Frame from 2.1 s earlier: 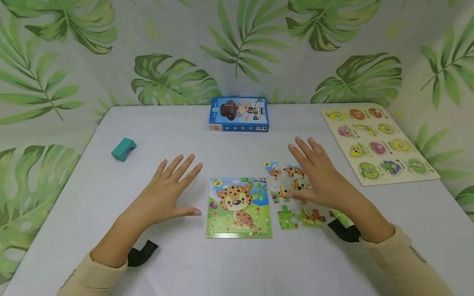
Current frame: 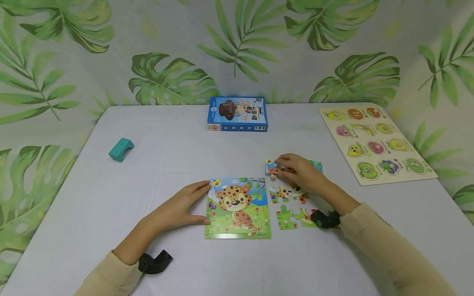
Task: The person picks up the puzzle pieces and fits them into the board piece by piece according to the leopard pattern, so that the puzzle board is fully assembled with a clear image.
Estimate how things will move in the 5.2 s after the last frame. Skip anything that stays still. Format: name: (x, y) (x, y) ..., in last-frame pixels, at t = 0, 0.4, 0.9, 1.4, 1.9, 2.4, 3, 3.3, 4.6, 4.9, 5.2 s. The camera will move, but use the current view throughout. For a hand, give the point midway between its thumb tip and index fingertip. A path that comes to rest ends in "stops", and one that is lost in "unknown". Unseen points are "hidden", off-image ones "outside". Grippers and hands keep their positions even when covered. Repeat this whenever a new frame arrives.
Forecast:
puzzle piece with yellow badge: (273, 169) (259, 167) (229, 192) (221, 190) (219, 186) stops
puzzle piece with leopard forehead: hidden hidden hidden hidden hidden hidden hidden hidden (293, 170) (295, 165) (283, 165)
right hand: (279, 168) (267, 167) (237, 194) (229, 191) (226, 189) (234, 185) (294, 160) (304, 162) (300, 173) (302, 168) (291, 170)

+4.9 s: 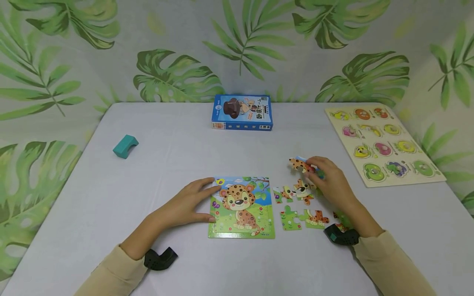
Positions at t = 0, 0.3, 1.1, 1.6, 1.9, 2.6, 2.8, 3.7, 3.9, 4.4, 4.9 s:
puzzle piece with leopard forehead: (301, 165) (288, 165) (236, 187) (237, 187) stops
right hand: (307, 168) (296, 171) (248, 189) (246, 189) (247, 188) (246, 188) (246, 189) (319, 159) (328, 157) (327, 163) (323, 169)

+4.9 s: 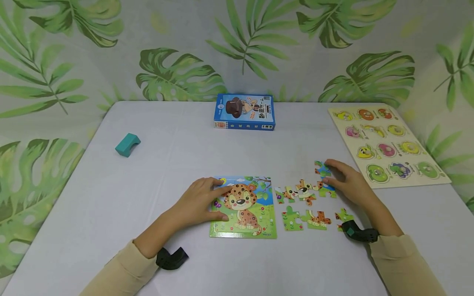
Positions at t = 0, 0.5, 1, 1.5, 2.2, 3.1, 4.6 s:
puzzle piece with sky and branch: (323, 169) (324, 167) (311, 162) (269, 187) (259, 184) stops
left hand: (234, 202) (234, 202) (233, 201) (237, 201) (254, 207) (245, 202) (218, 207)
right hand: (326, 169) (327, 169) (313, 168) (271, 191) (261, 192) (258, 193) (292, 191)

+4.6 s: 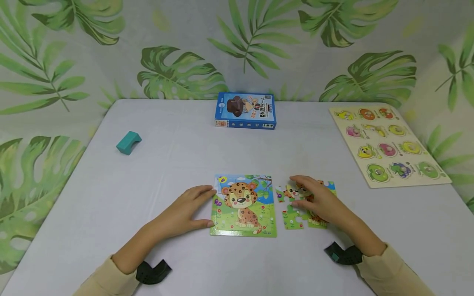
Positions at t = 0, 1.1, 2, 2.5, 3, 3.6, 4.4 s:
puzzle piece with purple butterfly: (286, 193) (285, 190) (225, 202) stops
left hand: (218, 206) (218, 206) (219, 207) (222, 212) (222, 215) unknown
right hand: (293, 190) (292, 191) (237, 202) (232, 202) (234, 204) (266, 190) (311, 185)

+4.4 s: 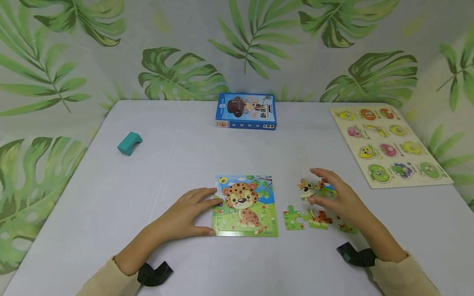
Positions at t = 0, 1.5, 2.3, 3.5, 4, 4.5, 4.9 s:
puzzle piece with leopard nose: (307, 189) (307, 187) (246, 204) stops
right hand: (312, 185) (309, 187) (255, 201) (257, 199) (322, 182) (335, 182) (332, 185)

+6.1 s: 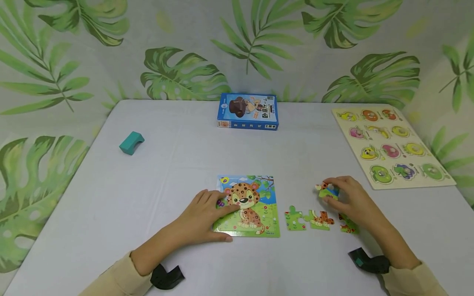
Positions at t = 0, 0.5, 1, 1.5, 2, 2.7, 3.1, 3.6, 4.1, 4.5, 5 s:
blue-green puzzle piece with leopard cheek: (327, 191) (286, 194) (265, 202) (264, 203) (264, 203) (264, 203) (264, 203) (264, 203) (264, 203) (264, 203) hidden
green puzzle piece with red flowers: (295, 220) (295, 220) (295, 220) (295, 220) (295, 220) (295, 220) (295, 220) (295, 220) (296, 219) (293, 215) (249, 217)
left hand: (240, 221) (240, 220) (246, 221) (253, 216) (250, 216) (224, 211) (223, 211) unknown
right hand: (325, 190) (286, 195) (262, 203) (260, 203) (263, 203) (295, 206) (297, 210) (296, 214) (298, 217) (295, 213) (252, 214)

